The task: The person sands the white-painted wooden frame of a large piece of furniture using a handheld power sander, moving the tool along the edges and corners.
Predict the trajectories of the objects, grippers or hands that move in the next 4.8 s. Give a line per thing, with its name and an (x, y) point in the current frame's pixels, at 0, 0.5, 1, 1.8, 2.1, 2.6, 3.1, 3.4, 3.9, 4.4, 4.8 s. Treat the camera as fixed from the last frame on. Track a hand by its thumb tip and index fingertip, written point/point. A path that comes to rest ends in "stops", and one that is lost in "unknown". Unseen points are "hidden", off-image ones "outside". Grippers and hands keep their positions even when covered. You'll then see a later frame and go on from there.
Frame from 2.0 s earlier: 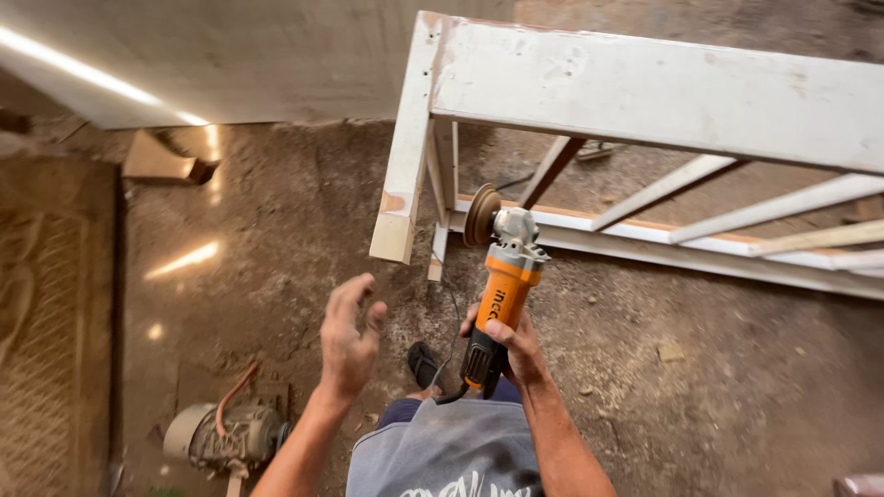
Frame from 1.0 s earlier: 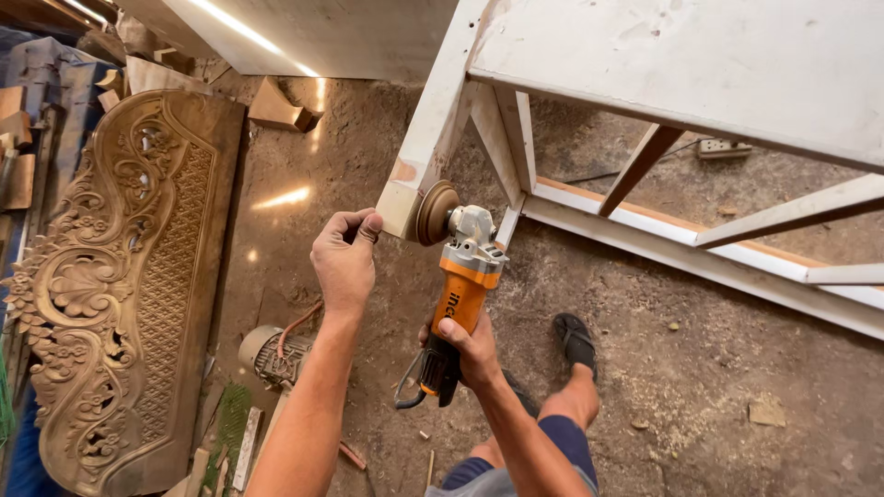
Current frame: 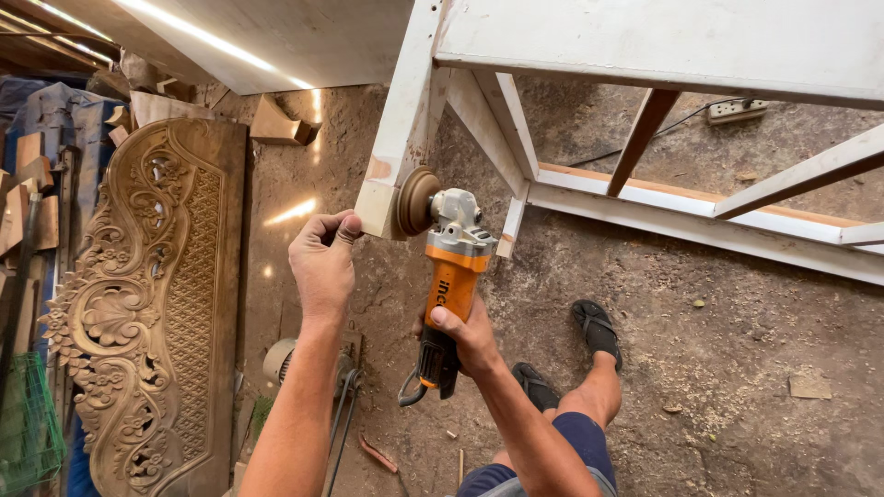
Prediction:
orange corded angle grinder with sanding disc: (452, 277) (454, 270) (461, 268) (455, 290) (448, 294) (442, 301) (446, 305) (454, 300) (454, 285) (452, 279) (461, 276)
right hand: (438, 314)/(431, 300) (438, 299)/(428, 294) (440, 303)/(440, 281) (434, 329)/(434, 304) (428, 331)/(432, 303) (425, 340)/(422, 318) (430, 342)/(423, 326) (441, 329)/(431, 320) (440, 314)/(429, 309) (438, 306)/(428, 301) (448, 304)/(437, 295)

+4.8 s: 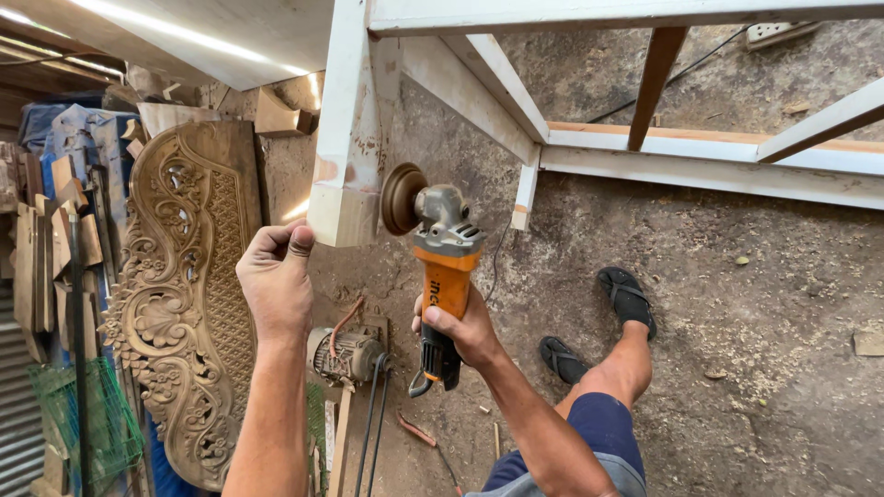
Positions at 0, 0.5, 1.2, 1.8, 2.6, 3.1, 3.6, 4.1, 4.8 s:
orange corded angle grinder with sanding disc: (445, 277) (437, 270) (432, 274) (438, 248) (446, 238) (438, 258) (447, 251) (442, 251) (440, 270)
right hand: (429, 312)/(423, 298) (419, 308)/(419, 285) (422, 322)/(421, 289) (425, 293)/(430, 253) (426, 281)/(436, 246) (423, 303)/(427, 263) (432, 295)/(432, 267) (426, 291)/(430, 256) (426, 311)/(427, 276)

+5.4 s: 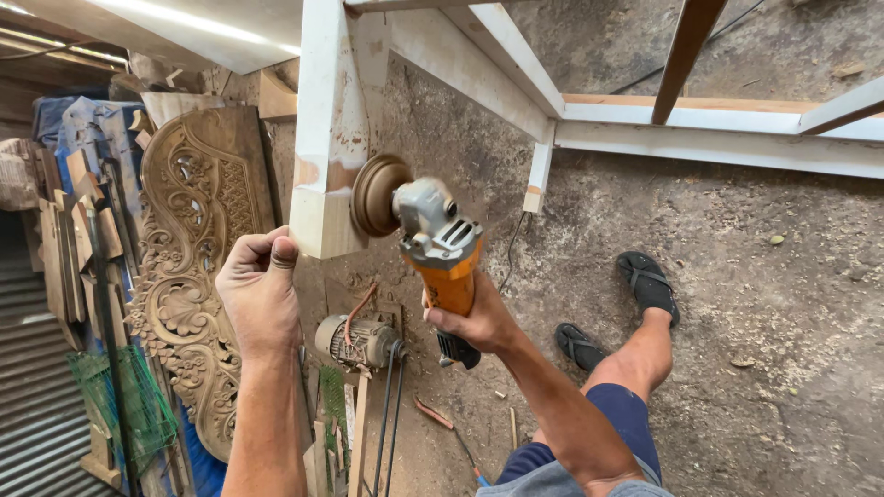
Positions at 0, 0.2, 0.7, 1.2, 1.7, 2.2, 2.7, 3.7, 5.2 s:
orange corded angle grinder with sanding disc: (445, 271) (447, 263) (445, 269) (443, 277) (448, 259) (425, 308) (451, 290) (452, 277) (466, 352)
left hand: (287, 243)/(289, 236) (287, 242)/(291, 237) (287, 240)/(290, 233) (290, 243)/(297, 235) (290, 242)/(296, 233) (288, 238)/(295, 231) (286, 236)/(292, 229) (230, 271)/(285, 219) (306, 236)/(309, 218)
right hand: (427, 318)/(428, 285) (427, 310)/(432, 273) (427, 319)/(429, 287) (424, 324)/(427, 290) (427, 306)/(431, 271) (409, 360)/(414, 318) (428, 334)/(433, 302) (428, 336)/(444, 280) (438, 398)/(455, 365)

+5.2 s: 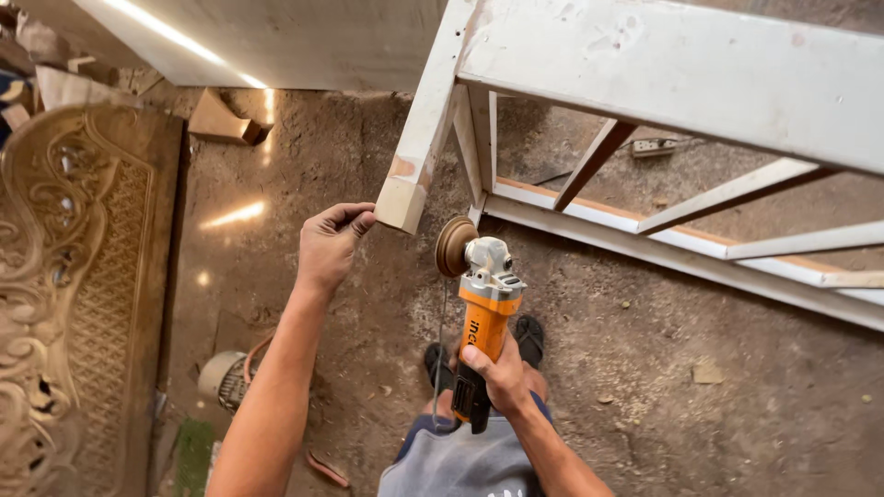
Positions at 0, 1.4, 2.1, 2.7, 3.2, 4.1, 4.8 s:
orange corded angle grinder with sanding disc: (485, 319) (472, 344) (528, 315) (584, 274) (571, 297) (496, 324) (396, 366)
left hand: (374, 217)/(374, 206) (371, 223)/(372, 195) (458, 429)/(486, 393) (531, 377)/(554, 345) (467, 388)/(494, 310) (364, 244)/(375, 238) (337, 133)/(340, 130)
right hand: (467, 349)/(468, 334) (450, 354)/(448, 346) (513, 330)/(507, 322) (568, 292)/(552, 292) (555, 308)/(547, 298) (479, 312)/(486, 304) (391, 355)/(404, 339)

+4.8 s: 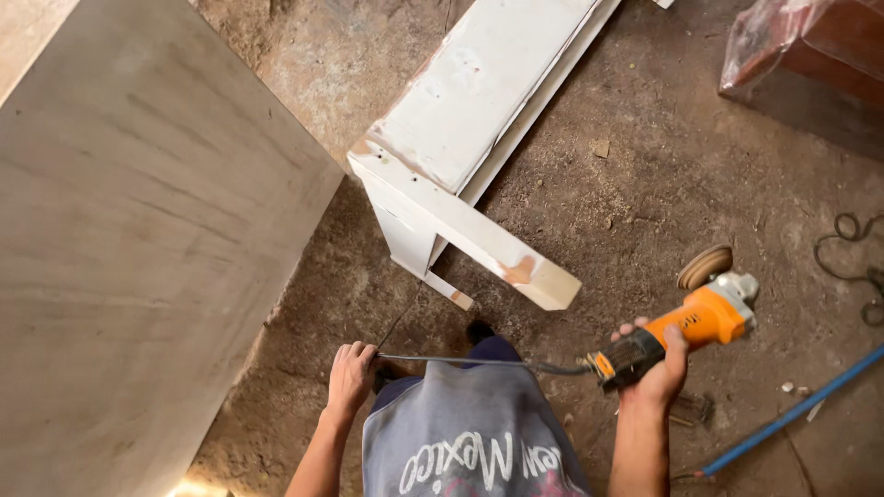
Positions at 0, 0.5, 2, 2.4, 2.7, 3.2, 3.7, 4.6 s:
orange corded angle grinder with sanding disc: (684, 326) (603, 414) hidden outside outside outside outside outside
left hand: (377, 356)/(375, 352) (326, 313)/(326, 309) outside outside outside outside outside outside
right hand: (675, 327)/(649, 319) (594, 412)/(580, 396) (381, 301)/(433, 309) outside outside outside outside outside

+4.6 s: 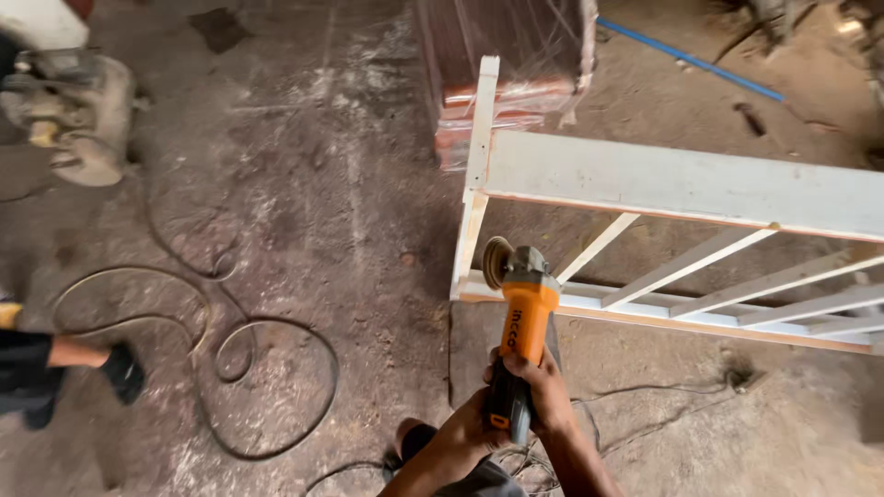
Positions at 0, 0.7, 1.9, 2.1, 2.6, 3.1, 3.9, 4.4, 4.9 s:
orange corded angle grinder with sanding disc: (524, 329) (517, 189) (511, 172) (515, 175) (512, 176) (513, 173) (515, 175) (514, 176) (519, 182)
left hand: (512, 431)/(512, 396) (486, 238)/(496, 193) (477, 114)/(474, 112) stops
right hand: (512, 359)/(509, 343) (497, 201)/(510, 197) (487, 181)/(510, 180) (491, 183)/(513, 183) (487, 185)/(509, 184) (488, 181)/(509, 182) (490, 183)/(514, 181) (490, 185)/(513, 183) (494, 192)/(519, 190)

